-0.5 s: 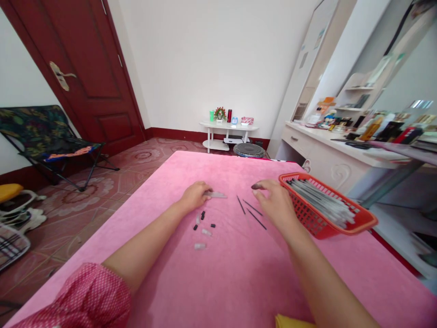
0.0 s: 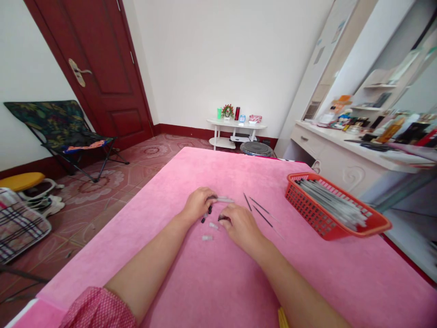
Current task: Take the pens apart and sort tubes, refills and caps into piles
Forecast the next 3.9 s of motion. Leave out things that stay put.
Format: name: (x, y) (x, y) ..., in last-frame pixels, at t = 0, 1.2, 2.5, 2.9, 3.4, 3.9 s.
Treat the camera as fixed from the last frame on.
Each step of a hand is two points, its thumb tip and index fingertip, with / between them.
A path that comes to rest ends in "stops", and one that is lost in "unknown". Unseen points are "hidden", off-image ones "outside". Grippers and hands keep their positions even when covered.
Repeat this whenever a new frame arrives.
clear pen tube: (218, 198) (220, 194) (217, 195) (213, 191) (210, 188) (217, 195)
black ink refill: (247, 202) (242, 203) (238, 202) (222, 191) hidden hidden
small black end cap: (220, 220) (220, 220) (220, 220) (220, 220) (224, 215) (236, 200)
left hand: (215, 200)/(218, 199) (212, 197)/(218, 195) (209, 198)/(219, 196) (207, 193)/(214, 190) (207, 191)/(213, 189) (212, 197)/(220, 195)
right hand: (223, 220)/(219, 222) (252, 210)/(253, 210) (248, 202)/(243, 203) (226, 212)/(221, 210) (227, 216)/(223, 215) (238, 202)/(234, 200)

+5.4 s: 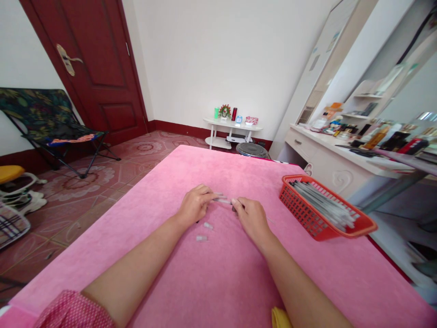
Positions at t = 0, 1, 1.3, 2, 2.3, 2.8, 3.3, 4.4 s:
clear pen tube: (218, 198) (218, 199) (218, 199) (205, 185) (195, 180) (194, 181) (202, 186) (212, 193)
small black end cap: (233, 203) hidden hidden (204, 178) (184, 171) (182, 172) (186, 179) (192, 185)
clear pen cap: (208, 225) (208, 225) (208, 225) (208, 225) (208, 225) (219, 210) (229, 195) (229, 199)
left hand: (208, 201)/(224, 195) (209, 200)/(224, 195) (210, 200)/(224, 195) (207, 191)/(211, 188) (203, 183)/(199, 182) (199, 182)/(195, 177) (205, 185)/(201, 185) (216, 194)/(211, 191)
right hand: (234, 200)/(234, 212) (232, 201)/(233, 207) (232, 203)/(233, 207) (249, 201)/(249, 204) (227, 216)/(220, 212) (219, 222)/(210, 220) (233, 197)/(235, 193) (234, 202)/(230, 202)

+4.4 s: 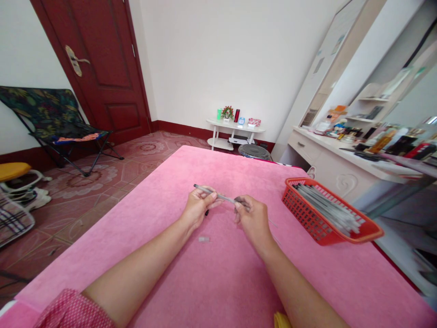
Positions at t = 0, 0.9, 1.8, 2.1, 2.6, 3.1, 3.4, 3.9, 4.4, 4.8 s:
clear pen tube: (215, 194) (285, 177) hidden hidden hidden hidden hidden hidden hidden hidden
clear pen tube: (218, 196) (218, 196) (218, 196) (218, 196) (219, 197) (223, 201) (201, 180) (196, 179) (202, 182) (211, 191)
black ink refill: (262, 221) (262, 221) (259, 216) (254, 210) (241, 203) (231, 202) (202, 171) hidden hidden hidden
small black end cap: (195, 186) (271, 165) hidden hidden hidden hidden hidden hidden hidden hidden
small black end cap: (208, 209) (208, 209) (208, 209) (208, 209) (208, 209) (208, 209) (208, 209) (208, 209) (216, 206) (230, 199)
left hand: (220, 195)/(214, 192) (214, 192)/(215, 188) (210, 201)/(212, 197) (208, 199)/(214, 195) (211, 197)/(218, 196) (218, 202)/(225, 201) (201, 184)/(203, 180) (201, 184)/(200, 180) (202, 187)/(205, 183) (209, 194)/(215, 192)
right hand: (236, 203)/(233, 203) (294, 186)/(291, 184) (266, 224)/(266, 222) (263, 216)/(260, 216) (251, 207)/(244, 205) (243, 201)/(239, 198) (226, 211)/(222, 211) (215, 215)/(202, 203) (217, 209)/(215, 208) (232, 203)/(229, 198)

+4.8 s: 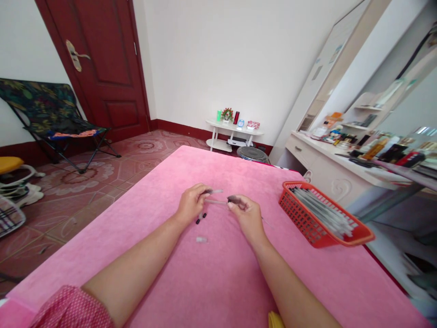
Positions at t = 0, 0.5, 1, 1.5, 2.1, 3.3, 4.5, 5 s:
clear pen tube: (211, 191) (215, 195) (217, 198) (218, 200) (219, 201) (219, 201) (213, 194) (216, 198)
clear pen cap: (201, 240) (201, 240) (201, 240) (201, 240) (201, 240) (201, 240) hidden (237, 198)
left hand: (208, 194)/(214, 192) (209, 197)/(216, 195) (209, 200)/(218, 198) (211, 201)/(219, 199) (213, 202)/(221, 201) (212, 202)/(220, 201) (206, 197)/(214, 194) (209, 199)/(218, 198)
right hand: (230, 205)/(228, 199) (235, 200)/(233, 197) (233, 202)/(232, 198) (233, 203)/(230, 199) (233, 202)/(233, 204) (232, 203)/(232, 209) (210, 225)/(198, 216) (239, 198)/(240, 195)

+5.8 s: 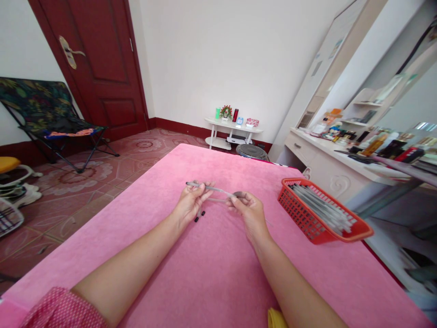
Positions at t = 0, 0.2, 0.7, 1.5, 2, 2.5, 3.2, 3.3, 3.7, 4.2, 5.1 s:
clear pen tube: (206, 188) (205, 187) (212, 192) (212, 192) (246, 176) (314, 180) hidden hidden hidden hidden hidden
clear pen tube: (216, 201) (216, 201) (216, 201) (216, 201) (216, 201) (216, 200) (207, 194) (202, 186) (197, 178) (199, 179) (209, 191)
black ink refill: (253, 207) (253, 207) (253, 207) (253, 207) (253, 207) (253, 207) (253, 207) (253, 207) (253, 207) (245, 203) (233, 197)
small black end cap: (187, 183) (186, 183) (191, 186) (196, 182) (239, 163) hidden hidden hidden hidden hidden hidden
left hand: (205, 185)/(200, 184) (205, 186)/(199, 183) (212, 189)/(207, 189) (219, 194)/(211, 190) (206, 193)/(208, 191) (208, 201)/(210, 198) (201, 193)/(209, 191) (196, 189)/(205, 186) (194, 185)/(199, 182) (195, 186)/(199, 186) (201, 194)/(208, 193)
right hand: (233, 196)/(234, 195) (234, 196)/(235, 195) (231, 199)/(232, 198) (227, 203)/(230, 205) (252, 188)/(250, 187) (317, 189)/(316, 189) (225, 213)/(217, 208) (211, 218)/(204, 212) (204, 216)/(196, 210) (235, 202)/(231, 199) (242, 202)/(239, 202)

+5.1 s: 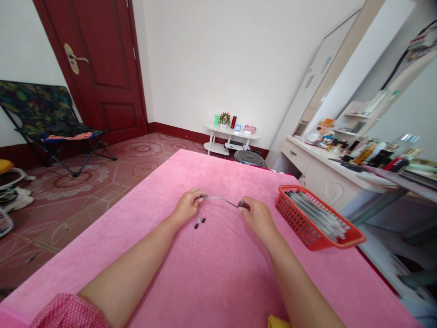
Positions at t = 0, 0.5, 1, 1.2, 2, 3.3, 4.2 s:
clear pen tube: (210, 198) (212, 206) (213, 205) (194, 186) (193, 187) (213, 205) (215, 208)
black ink refill: (232, 204) (230, 208) (222, 205) (201, 181) hidden hidden hidden
clear cap with black tip: (197, 223) (197, 223) (197, 223) (197, 223) (221, 218) (227, 211) (227, 212)
left hand: (201, 200)/(208, 199) (210, 208)/(216, 207) (210, 207)/(221, 204) (197, 189)/(202, 185) (197, 189)/(201, 185) (207, 209)/(220, 206) (211, 210)/(222, 208)
right hand: (241, 208)/(239, 208) (240, 207)/(236, 209) (227, 205)/(225, 203) (216, 211)/(212, 208) (225, 221)/(216, 218) (227, 210)/(226, 206) (229, 210)/(226, 207)

